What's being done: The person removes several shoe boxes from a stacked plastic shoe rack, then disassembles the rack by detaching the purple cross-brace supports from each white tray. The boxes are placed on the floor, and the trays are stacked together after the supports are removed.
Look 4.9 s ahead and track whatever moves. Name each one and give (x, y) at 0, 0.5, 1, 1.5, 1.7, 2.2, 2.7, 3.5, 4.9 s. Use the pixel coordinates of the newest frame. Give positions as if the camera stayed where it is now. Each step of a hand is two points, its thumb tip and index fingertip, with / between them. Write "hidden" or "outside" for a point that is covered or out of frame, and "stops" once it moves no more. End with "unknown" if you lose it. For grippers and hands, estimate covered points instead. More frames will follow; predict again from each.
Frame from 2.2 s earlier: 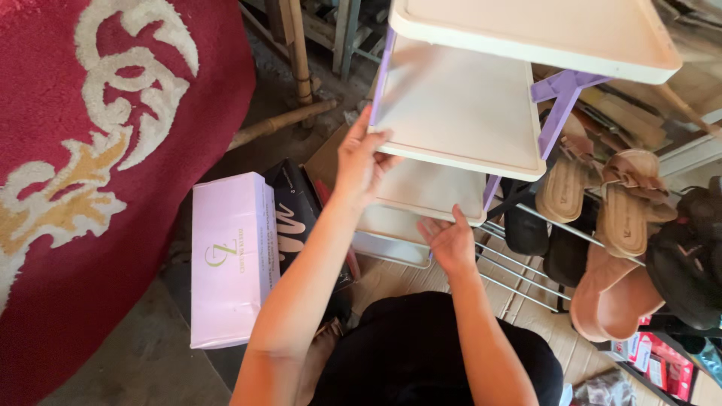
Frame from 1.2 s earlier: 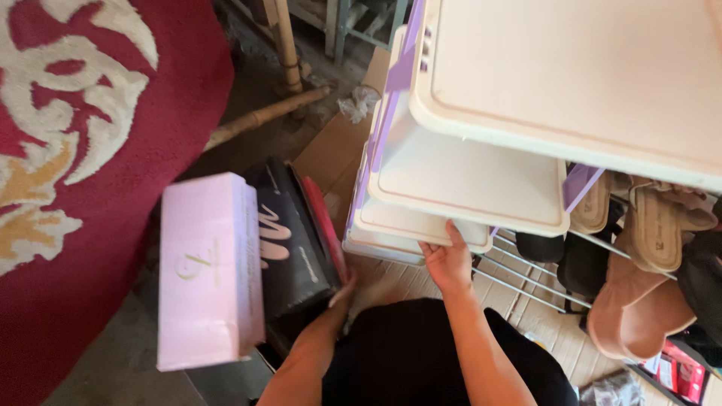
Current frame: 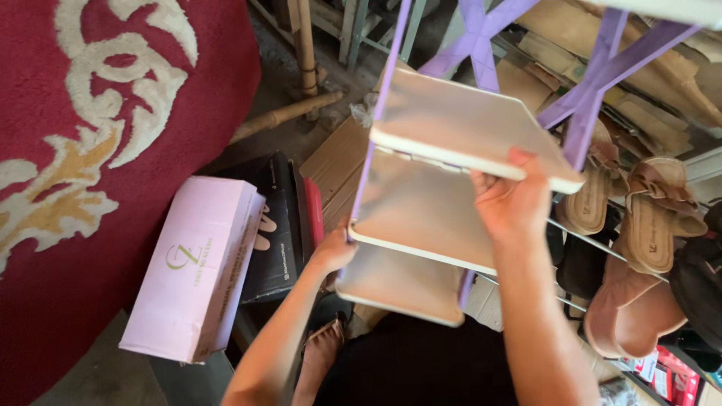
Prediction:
white and purple plastic shoe rack: (468, 135) (451, 162) (428, 170) (403, 192) (404, 209) (421, 206) (422, 225) (408, 221) (396, 205)
white plastic tray: hidden hidden (526, 8) (425, 69) (446, 99) (443, 95) (416, 108) (411, 108) (457, 123)
purple cross brace: hidden hidden (439, 2) (387, 82) (428, 94) (451, 93) (431, 112) (425, 110) (466, 128)
left hand: (358, 241)/(349, 213) (318, 316)/(324, 284) (336, 289)/(334, 266) (353, 236)/(345, 241) (359, 245)/(342, 259) (360, 311)/(337, 273) (427, 359)/(372, 339) (390, 334)/(344, 308) (446, 356)/(430, 325)
right hand: (515, 152)/(508, 140) (513, 130)/(485, 133) (509, 165)/(483, 170) (385, 298)/(403, 289) (395, 335)/(409, 329) (479, 336)/(476, 323) (449, 308)/(442, 290) (455, 282)/(483, 300) (402, 273)/(406, 291)

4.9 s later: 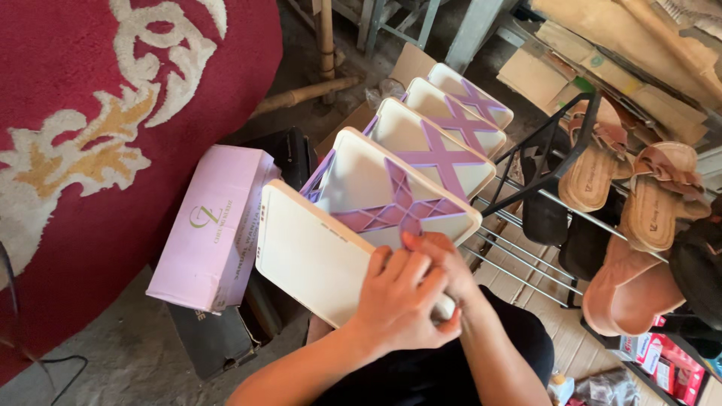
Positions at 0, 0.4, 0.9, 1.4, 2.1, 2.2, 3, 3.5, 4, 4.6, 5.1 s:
white and purple plastic shoe rack: (408, 175) (408, 181) (418, 169) (448, 113) (444, 167) (442, 176) (467, 191) (499, 224) (497, 136) (432, 161) (424, 163)
white plastic tray: (468, 96) (469, 93) (462, 40) outside (562, 87) (556, 109) (590, 139) (674, 248) (507, 216) (367, 225) (353, 234)
purple cross brace: (476, 100) (478, 99) (468, 40) (496, 9) (450, 161) (448, 182) (464, 217) (487, 271) hidden hidden hidden
left hand: (453, 309)/(438, 280) (454, 329)/(418, 306) (465, 340)/(427, 299) (401, 284)/(393, 262) (468, 176)/(439, 135) (473, 197)/(440, 136) (496, 236)/(436, 138) (496, 293)/(501, 195) (407, 219)/(417, 178) (513, 258)/(497, 238) (478, 232)/(465, 234)
right hand: (412, 242)/(416, 259) (487, 182)/(473, 201) (444, 135)/(440, 128) (441, 136)/(449, 117) (396, 317)/(402, 315) (441, 368)/(449, 360) (577, 313)/(597, 273) outside (611, 203)/(610, 203) (466, 273)/(458, 258) (446, 240)/(448, 220)

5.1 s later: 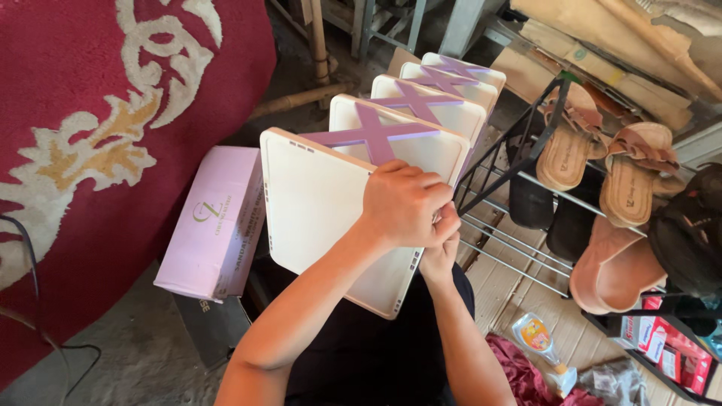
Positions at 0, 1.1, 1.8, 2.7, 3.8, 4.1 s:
white and purple plastic shoe rack: (400, 152) (420, 159) (403, 167) (407, 166) (415, 173) (413, 167)
white plastic tray: (338, 220) (442, 262) (419, 281) (413, 286) (476, 287) (480, 260)
left hand: (445, 207)/(434, 210) (432, 239)/(396, 215) (443, 221)/(437, 214) (456, 244)/(465, 222) (375, 270)/(389, 242) (385, 303)/(381, 264)
right hand: (428, 225)/(431, 208) (445, 203)/(450, 184) (397, 249)/(426, 248) (522, 261)/(511, 272) (607, 214)/(587, 225) (480, 296)/(491, 280)

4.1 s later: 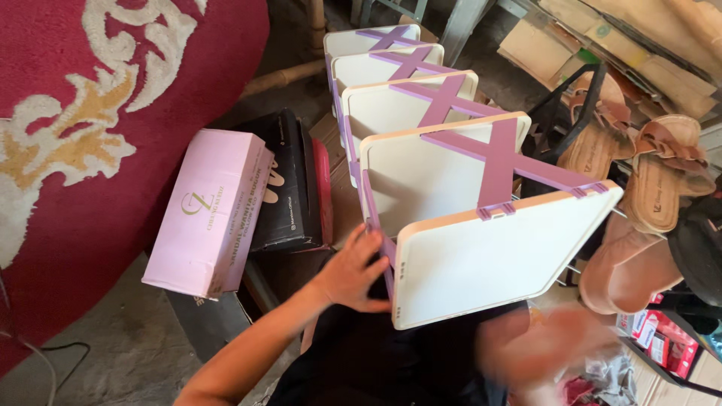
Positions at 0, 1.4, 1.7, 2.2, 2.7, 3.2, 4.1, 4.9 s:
white and purple plastic shoe rack: (429, 152) (420, 137) (419, 137) (417, 141) (405, 129) (416, 134) (418, 145) (433, 114)
white plastic tray: (496, 259) (500, 286) (494, 267) (484, 268) (472, 276) (579, 355) (537, 376) (537, 376)
purple cross brace: hidden hidden hidden hidden (450, 251) (459, 255) (463, 247) (542, 105)
left hand: (390, 297)/(388, 259) (395, 257)/(394, 243) (382, 286)/(380, 274) (413, 288)/(418, 274) (412, 275)/(423, 274) (369, 219)/(356, 195) (344, 131)/(339, 137) (380, 153)/(346, 110)
right hand: (503, 308)/(515, 290) (376, 330)/(407, 323) (392, 330)/(406, 314) (413, 233)/(427, 247) (452, 304)/(475, 316) (511, 377)/(528, 383) (521, 284)/(523, 277) (569, 99)/(553, 88)

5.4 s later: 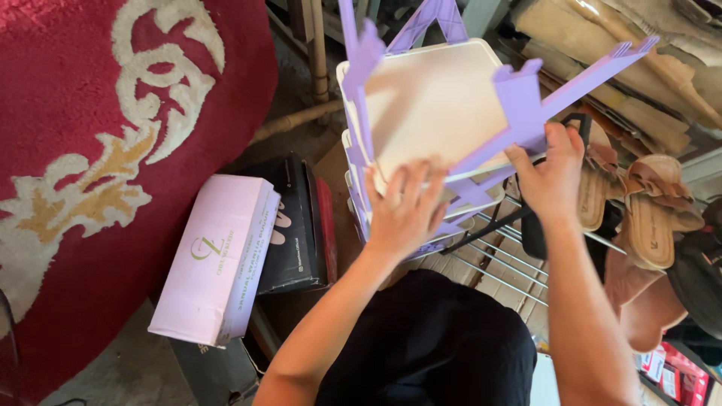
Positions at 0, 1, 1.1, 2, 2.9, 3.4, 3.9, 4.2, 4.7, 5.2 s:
white and purple plastic shoe rack: (423, 147) (449, 177) (446, 178) (450, 179) (452, 176) (444, 174) (446, 169) (444, 172) (446, 176) (451, 170)
purple cross brace: (528, 122) (486, 215) (480, 212) (487, 216) (482, 207) (463, 209) (469, 208) (471, 206) (477, 216) (481, 217)
left hand: (447, 197)/(441, 165) (449, 244)/(421, 205) (438, 231)/(425, 211) (396, 194)/(414, 217) (453, 210)/(440, 191) (470, 247)/(478, 253) (459, 264)/(461, 240) (459, 266)/(459, 242) (453, 288)/(461, 262) (413, 217)/(408, 194)
right hand: (506, 146)/(526, 125) (471, 212)/(462, 224) (463, 210)/(455, 224) (475, 219)/(466, 232) (463, 231)/(475, 217) (472, 246)/(473, 225) (476, 238)/(478, 228) (474, 238)/(480, 232) (471, 231)/(477, 219) (461, 220)/(453, 214)

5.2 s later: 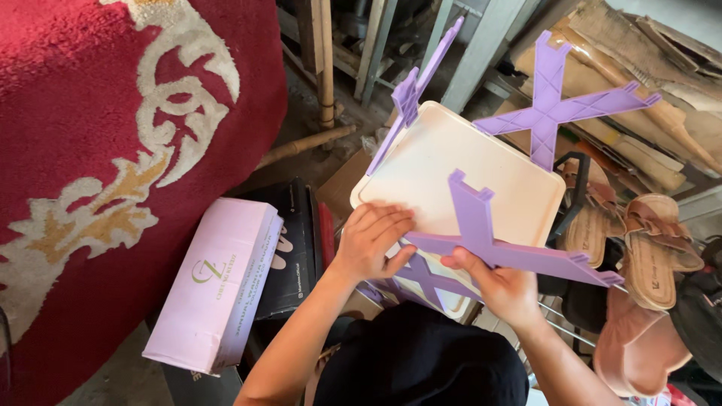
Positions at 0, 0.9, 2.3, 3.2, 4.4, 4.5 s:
white and purple plastic shoe rack: (451, 203) (451, 204) (448, 206) (456, 203) (440, 188) (438, 184)
purple cross brace: (481, 248) (477, 249) (466, 252) (505, 228) (584, 373) (582, 378)
left hand: (415, 246)/(411, 225) (422, 250)/(410, 222) (462, 281)/(470, 287) (402, 217)/(403, 226) (400, 213)/(399, 204) (398, 212)/(397, 202)
right hand: (461, 251)/(454, 244) (465, 251)/(461, 252) (462, 268)/(473, 256) (429, 228)/(431, 224) (526, 365)/(511, 340) (520, 365)/(508, 342)

